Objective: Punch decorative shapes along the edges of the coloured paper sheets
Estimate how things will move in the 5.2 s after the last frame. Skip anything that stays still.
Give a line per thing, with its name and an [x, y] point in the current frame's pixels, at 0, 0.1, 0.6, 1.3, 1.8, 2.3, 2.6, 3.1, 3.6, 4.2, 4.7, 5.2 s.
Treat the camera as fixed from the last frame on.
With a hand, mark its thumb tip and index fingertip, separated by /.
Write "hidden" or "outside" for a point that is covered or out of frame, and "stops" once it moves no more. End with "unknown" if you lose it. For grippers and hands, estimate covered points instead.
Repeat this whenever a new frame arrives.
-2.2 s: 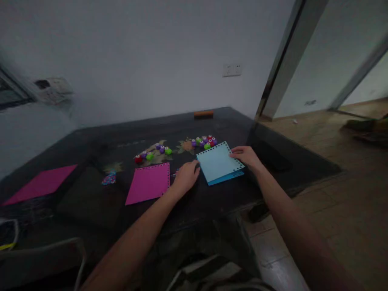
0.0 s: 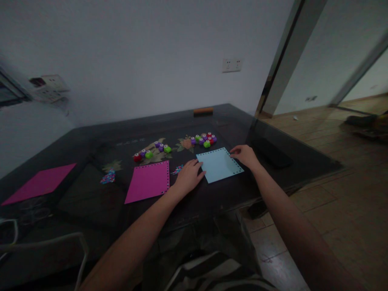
pink punched paper sheet: [149, 181] [149, 181] [149, 181] [149, 181] [150, 181] [149, 180] [149, 179] [148, 180] [145, 170] [147, 164] [146, 164] [134, 157]
left hand: [204, 172]/[203, 163] [204, 170]/[202, 162] [154, 159]/[156, 155] [149, 179]/[147, 165] [150, 179]/[147, 165] [149, 179]/[145, 165] [143, 171]/[138, 162] [142, 182]/[134, 185] [139, 171]/[138, 174] [147, 174]/[150, 172] [146, 175]/[148, 172] [136, 169]/[137, 165]
right hand: [231, 156]/[231, 153] [231, 155]/[231, 153] [216, 150]/[214, 151] [163, 172]/[166, 161] [163, 171]/[164, 161] [163, 171]/[166, 160] [163, 171]/[167, 162] [163, 171]/[167, 163] [161, 158]/[166, 162] [163, 152]/[169, 155] [164, 149]/[169, 154] unknown

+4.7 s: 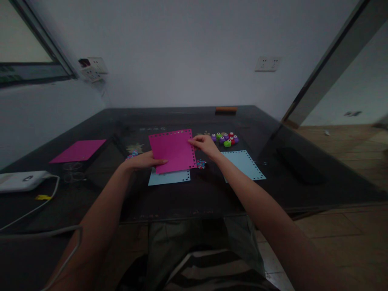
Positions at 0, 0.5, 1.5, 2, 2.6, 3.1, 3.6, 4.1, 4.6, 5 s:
pink punched paper sheet: [173, 151] [164, 142] [169, 137] [180, 141] [180, 140] [181, 140] [183, 143] [185, 146] stops
small green craft punch: hidden hidden [200, 142] [205, 153] stops
left hand: [167, 162]/[168, 159] [159, 154]/[159, 151] [168, 148]/[162, 156] [180, 158]/[175, 164] [180, 156]/[171, 165] [181, 157]/[174, 164] [183, 160]/[175, 167] [184, 162]/[177, 164] stops

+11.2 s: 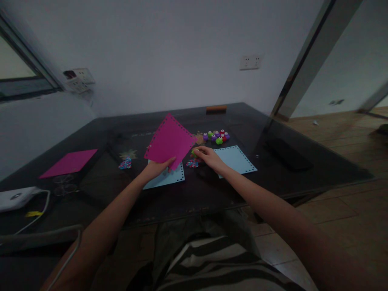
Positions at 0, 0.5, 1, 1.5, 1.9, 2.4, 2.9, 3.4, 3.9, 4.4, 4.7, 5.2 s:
pink punched paper sheet: [170, 142] [169, 141] [171, 141] [173, 143] [175, 143] [176, 144] [183, 143] [216, 149] [221, 152] [231, 148] [234, 154] [233, 158]
small green craft punch: [194, 152] [200, 149] [206, 139] [236, 129] [231, 133] [229, 133] [226, 133] stops
left hand: [175, 158]/[170, 165] [174, 158]/[169, 164] [174, 157]/[168, 164] [175, 158]/[168, 166] [176, 159]/[169, 167] [176, 160]/[170, 167] [182, 158]/[176, 163] [210, 163]/[203, 169] [215, 163]/[210, 174] [213, 162]/[213, 170] [212, 167]/[216, 166] [217, 173]/[219, 164]
right hand: [193, 151]/[192, 151] [195, 155]/[196, 146] [203, 142]/[205, 138] [234, 131]/[235, 128] [231, 134]/[230, 134] [223, 132]/[222, 133] [230, 133]/[227, 133] [229, 142]/[228, 141] [229, 146]/[231, 142] [242, 141]/[243, 140] [244, 148]/[244, 143] [240, 151]/[241, 146]

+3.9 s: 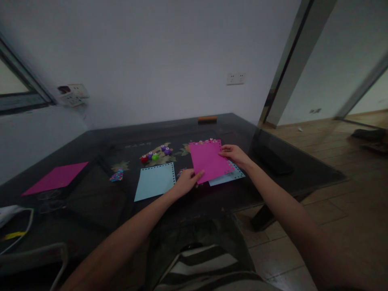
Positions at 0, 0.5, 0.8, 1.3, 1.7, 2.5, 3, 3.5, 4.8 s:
pink punched paper sheet: [210, 161] [220, 157] [223, 162] [222, 166] [222, 167] [222, 168] [222, 168] [222, 168] [217, 170]
left hand: [205, 172]/[200, 183] [202, 171]/[203, 178] [203, 175]/[206, 174] [208, 181]/[209, 172] [209, 182]/[210, 174] [209, 182]/[211, 173] [214, 187]/[217, 180] [213, 185]/[217, 180] [148, 167]/[151, 165]
right hand: [218, 154]/[220, 151] [230, 150]/[231, 148] [232, 156]/[232, 151] [229, 159]/[230, 154] [229, 160]/[229, 155] [229, 158]/[229, 156] [228, 155]/[228, 154] [228, 156]/[227, 154] [192, 158]/[189, 158]

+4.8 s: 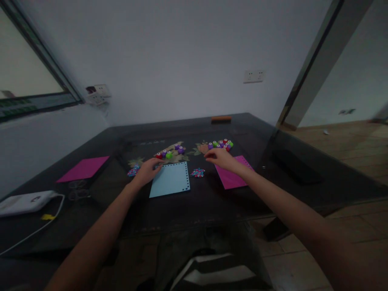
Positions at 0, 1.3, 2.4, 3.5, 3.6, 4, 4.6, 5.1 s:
light blue punched paper sheet: [171, 179] [170, 177] [203, 153] stops
left hand: [162, 165]/[165, 162] [161, 167]/[159, 159] [192, 156]/[191, 160] [191, 159]/[187, 168] [191, 159]/[187, 167] [190, 159]/[187, 165] [191, 159]/[188, 163] [191, 158]/[189, 158]
right hand: [206, 159]/[203, 158] [182, 170]/[182, 161] [218, 149]/[221, 151] [216, 150]/[222, 156] stops

